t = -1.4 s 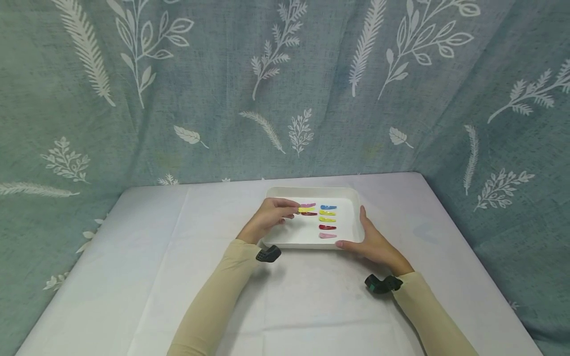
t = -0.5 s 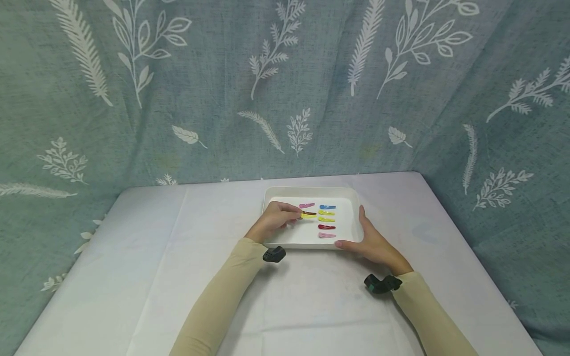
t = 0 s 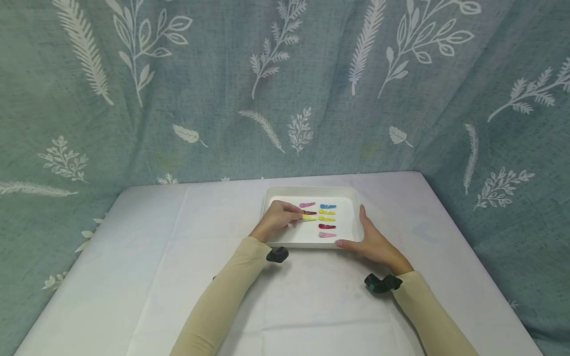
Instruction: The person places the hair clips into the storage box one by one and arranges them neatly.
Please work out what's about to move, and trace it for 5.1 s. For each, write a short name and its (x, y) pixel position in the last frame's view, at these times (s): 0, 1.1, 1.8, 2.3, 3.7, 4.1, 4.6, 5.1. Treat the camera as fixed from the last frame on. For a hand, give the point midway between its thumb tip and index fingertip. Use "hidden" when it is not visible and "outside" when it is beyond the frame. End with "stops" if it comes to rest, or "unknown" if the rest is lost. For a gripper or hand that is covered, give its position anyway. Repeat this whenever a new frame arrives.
left hand: (291, 215) (290, 216) (288, 213) (272, 204) (214, 256) (212, 268) (212, 275) (210, 278)

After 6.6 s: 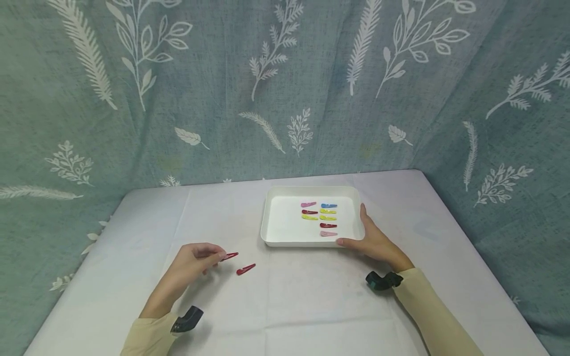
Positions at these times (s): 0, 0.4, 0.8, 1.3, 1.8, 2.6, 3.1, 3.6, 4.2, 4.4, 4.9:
red hair clip: (229, 256) (237, 247) (246, 240) (257, 230) (269, 221) (286, 213) (295, 212) (302, 214) (307, 218) stops
left hand: (216, 253) (223, 243) (231, 235) (242, 226) (255, 217) (272, 211) (282, 209) (288, 211) (293, 214) stops

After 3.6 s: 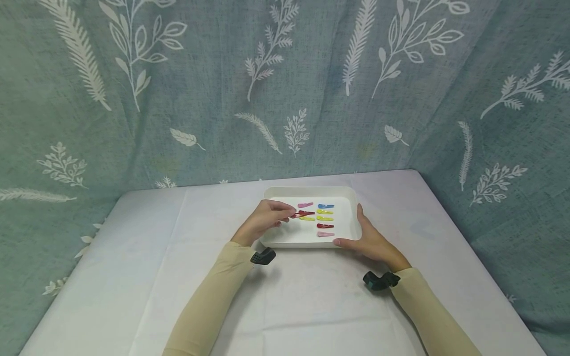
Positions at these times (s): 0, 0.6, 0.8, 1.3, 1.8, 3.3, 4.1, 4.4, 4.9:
left hand: (285, 212) (289, 215) (289, 216) (290, 218) (290, 218) (285, 213) (258, 209) (246, 213) (228, 226)

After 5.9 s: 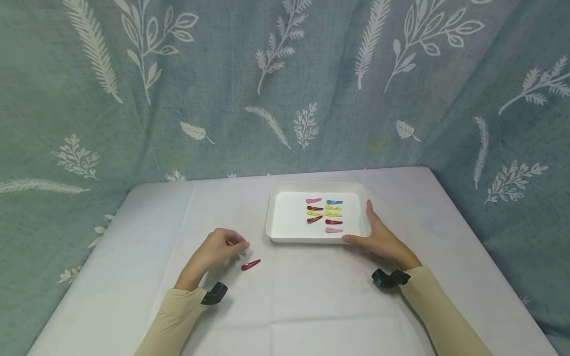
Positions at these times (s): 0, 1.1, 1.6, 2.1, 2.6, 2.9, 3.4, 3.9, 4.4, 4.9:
red hair clip: (250, 265) (252, 265) (252, 262) (252, 263) (252, 266) (251, 261) (254, 253) (259, 247) (266, 238) (272, 233)
left hand: (238, 246) (242, 262) (241, 264) (238, 268) (236, 268) (236, 263) (240, 252) (246, 245) (253, 236) (258, 230)

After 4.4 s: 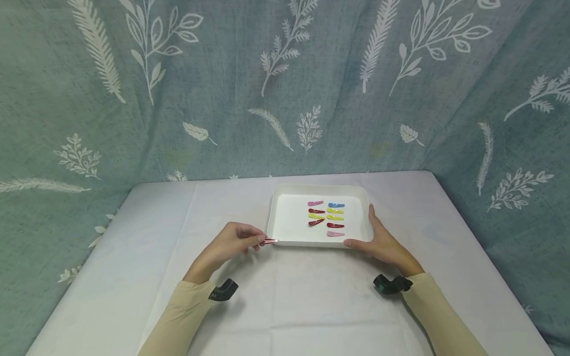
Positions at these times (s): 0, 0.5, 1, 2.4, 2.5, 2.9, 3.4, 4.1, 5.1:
red hair clip: (268, 241) (274, 236) (281, 232) (300, 224) (302, 224) (306, 224) (309, 224) (311, 227) (313, 230)
left hand: (255, 239) (260, 233) (266, 229) (284, 222) (285, 222) (289, 222) (291, 221) (295, 224) (298, 229)

